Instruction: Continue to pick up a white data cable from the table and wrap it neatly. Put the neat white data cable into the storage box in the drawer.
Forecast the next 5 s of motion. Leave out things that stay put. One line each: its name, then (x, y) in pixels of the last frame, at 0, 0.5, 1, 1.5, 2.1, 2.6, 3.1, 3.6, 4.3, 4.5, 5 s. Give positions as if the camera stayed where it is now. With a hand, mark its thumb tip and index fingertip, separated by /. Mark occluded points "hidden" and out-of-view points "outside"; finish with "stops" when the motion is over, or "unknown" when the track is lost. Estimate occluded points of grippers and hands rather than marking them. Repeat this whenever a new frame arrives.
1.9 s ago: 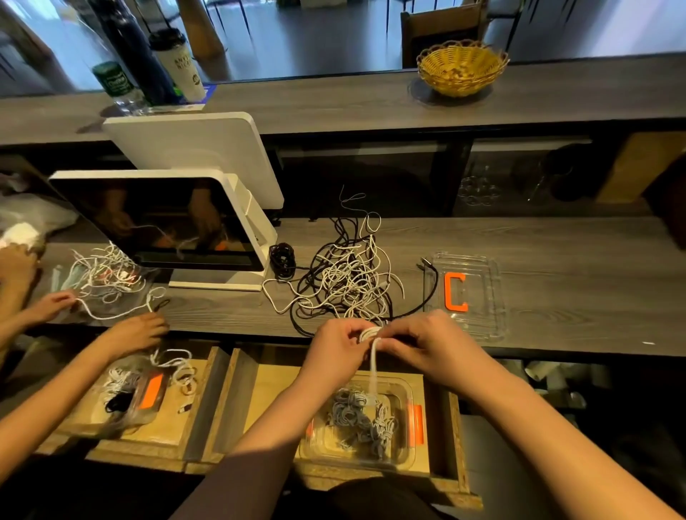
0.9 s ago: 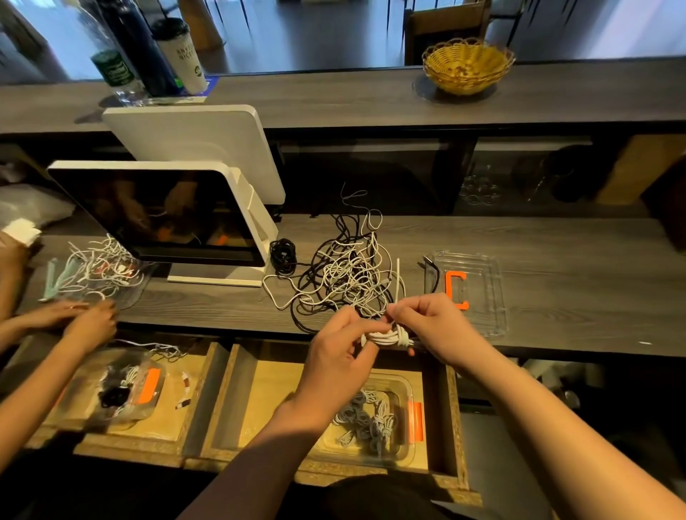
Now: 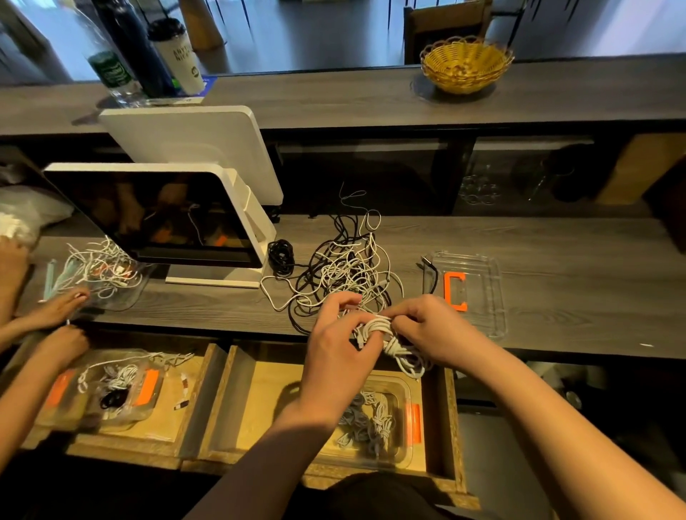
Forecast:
white data cable: (390, 343) (397, 344) (383, 316) (396, 310) (402, 306) (407, 315) (413, 300) (417, 312) (396, 328) (388, 343) (361, 387)
left hand: (377, 328)/(378, 320) (385, 331)/(388, 320) (377, 316)/(375, 306) (398, 312)/(392, 292) (398, 296)/(397, 284) (406, 308)/(409, 332) (399, 294)/(417, 308) (407, 305)/(405, 331) (387, 322)/(383, 315) (373, 348)/(371, 339) (349, 380)/(346, 375)
right hand: (390, 317)/(370, 318) (395, 316)/(396, 336) (384, 324)/(386, 292) (402, 309)/(406, 282) (413, 302)/(403, 290) (409, 317)/(403, 294) (426, 299)/(421, 297) (411, 320)/(414, 294) (398, 327)/(392, 320) (386, 347)/(387, 334) (365, 392)/(364, 369)

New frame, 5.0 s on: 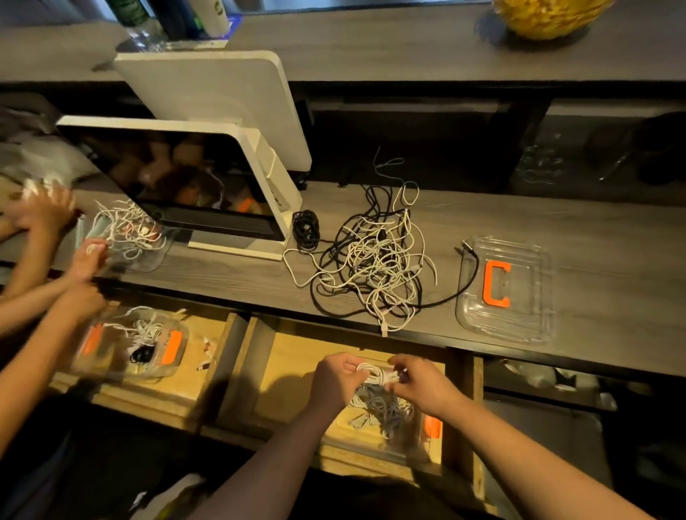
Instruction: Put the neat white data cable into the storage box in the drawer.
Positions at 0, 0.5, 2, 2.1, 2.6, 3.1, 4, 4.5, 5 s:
white data cable: (381, 375) (362, 387) stops
white data cable: (381, 298) (381, 293) (404, 227) (405, 229) (424, 207) (423, 201) (400, 186) (392, 174) (392, 105)
tangle of white and black cables: (374, 258) (374, 258) (390, 257) (390, 258) (401, 253) (403, 250) (404, 247) (393, 238) (386, 224)
left hand: (368, 372)/(365, 366) (364, 323)/(369, 320) (376, 216)/(375, 233) (377, 224)/(373, 240) (385, 230)/(382, 250) (406, 171)/(397, 216) (416, 188)/(410, 166) (378, 159)/(380, 183) (384, 90)/(392, 117)
right hand: (385, 387)/(385, 361) (386, 313)/(394, 296) (432, 239)/(433, 244) (433, 241)/(440, 253) (466, 211)/(459, 218) (433, 228)/(433, 239) (407, 193)/(408, 181) (450, 182)/(437, 168) (407, 140)/(401, 122)

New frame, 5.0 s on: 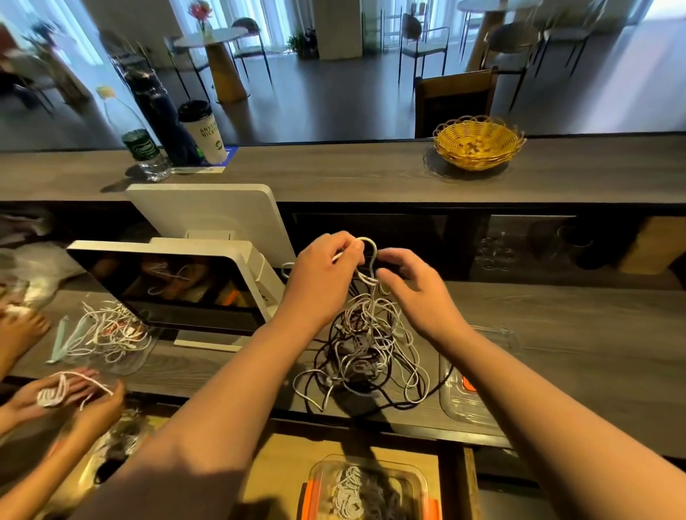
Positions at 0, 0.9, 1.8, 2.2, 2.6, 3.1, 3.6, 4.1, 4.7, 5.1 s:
white data cable: (364, 257) (363, 242) (369, 247) (355, 292) (388, 298) (406, 299) (414, 290) (394, 293) (357, 337) (356, 339)
tangle of white and black cables: (367, 341) (380, 330) (385, 341) (390, 354) stops
left hand: (358, 241)/(365, 262) (311, 259)/(297, 300) (339, 235)/(346, 263) (358, 252)/(368, 265) (372, 279)/(367, 329) (396, 287)/(401, 315) (400, 282)/(425, 315) (375, 263)/(413, 261) (353, 263)/(383, 262) (366, 299)/(381, 333)
right hand: (378, 270)/(373, 254) (414, 246)/(400, 238) (405, 289)/(399, 290) (371, 272)/(361, 273) (415, 277)/(406, 297) (419, 310)/(402, 320) (439, 289)/(423, 306) (399, 308)/(397, 342) (347, 357)/(348, 377) (357, 325)/(361, 330)

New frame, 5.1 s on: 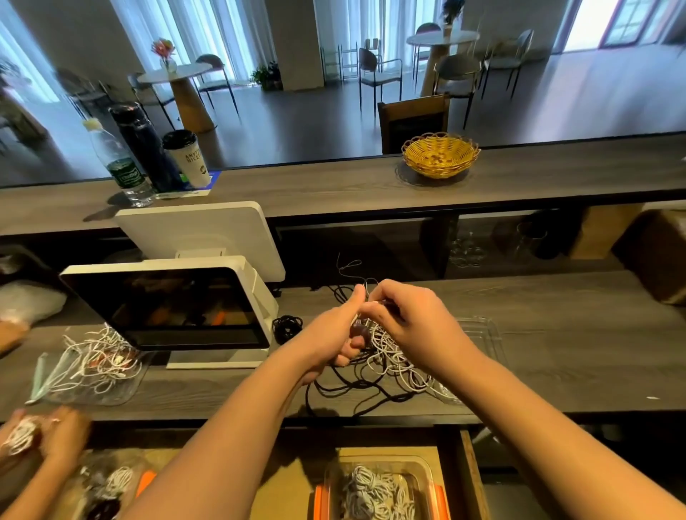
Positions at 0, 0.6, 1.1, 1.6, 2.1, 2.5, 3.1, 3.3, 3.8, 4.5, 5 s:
white data cable: (360, 319) (376, 316) (356, 312) (329, 322) (351, 329) (362, 324) (378, 306) (366, 300) (333, 299) (325, 299) (366, 320)
left hand: (365, 284)/(380, 316) (381, 319)/(405, 349) (338, 281)/(369, 285) (302, 277)/(337, 265) (348, 290)/(382, 297) (366, 285)/(397, 325) (390, 302)/(410, 332) (365, 279)/(396, 288) (307, 264)/(338, 252) (316, 262)/(343, 259) (364, 279)/(393, 312)
right hand: (361, 305)/(365, 309) (399, 297)/(418, 304) (380, 330)/(378, 347) (346, 361)/(347, 375) (349, 358)/(343, 365) (368, 324)/(364, 318) (395, 276)/(408, 275) (400, 282)/(400, 293) (367, 317)/(363, 331) (339, 332)/(342, 342) (362, 297)/(373, 290)

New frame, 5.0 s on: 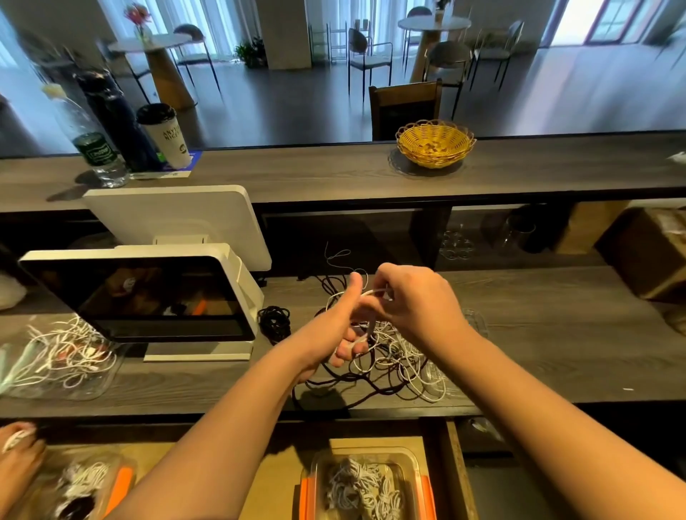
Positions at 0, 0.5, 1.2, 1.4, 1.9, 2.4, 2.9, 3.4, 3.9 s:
white data cable: (362, 316) (354, 322) (324, 293) (318, 296) (343, 314) (360, 345) (357, 343) (337, 320) (323, 316)
left hand: (361, 273)/(390, 307) (361, 298)/(389, 313) (299, 262)/(330, 249) (296, 262)/(327, 251) (337, 276)/(368, 295) (367, 292)/(395, 328) (367, 314)/(395, 330) (315, 283)/(353, 277) (299, 281)/(332, 269)
right hand: (358, 292)/(369, 284) (400, 259)/(403, 264) (354, 313)/(353, 327) (343, 325)/(345, 340) (343, 322)/(340, 331) (357, 308)/(379, 307) (388, 302)/(407, 315) (376, 322)/(380, 346) (355, 352)/(346, 353)

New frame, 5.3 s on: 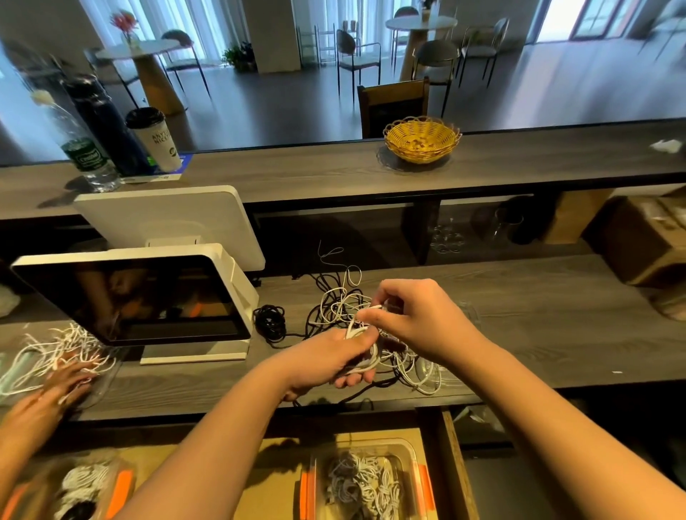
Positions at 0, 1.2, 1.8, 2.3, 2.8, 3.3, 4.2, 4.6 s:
white data cable: (362, 345) (372, 336) (385, 372) (382, 350) (364, 315) (379, 320) (419, 344) (407, 301)
left hand: (383, 328)/(378, 371) (363, 302)/(400, 302) (410, 326)/(399, 363) (381, 296)/(369, 344) (334, 278)/(348, 302) (348, 275)/(359, 321) (414, 303)/(401, 358) (403, 302)/(411, 311)
right hand: (355, 312)/(371, 314) (347, 370)/(347, 373) (374, 411)/(385, 411) (394, 336)/(399, 355) (385, 333)/(380, 350) (377, 348)/(377, 366) (407, 309)/(410, 321) (411, 312)/(404, 326)

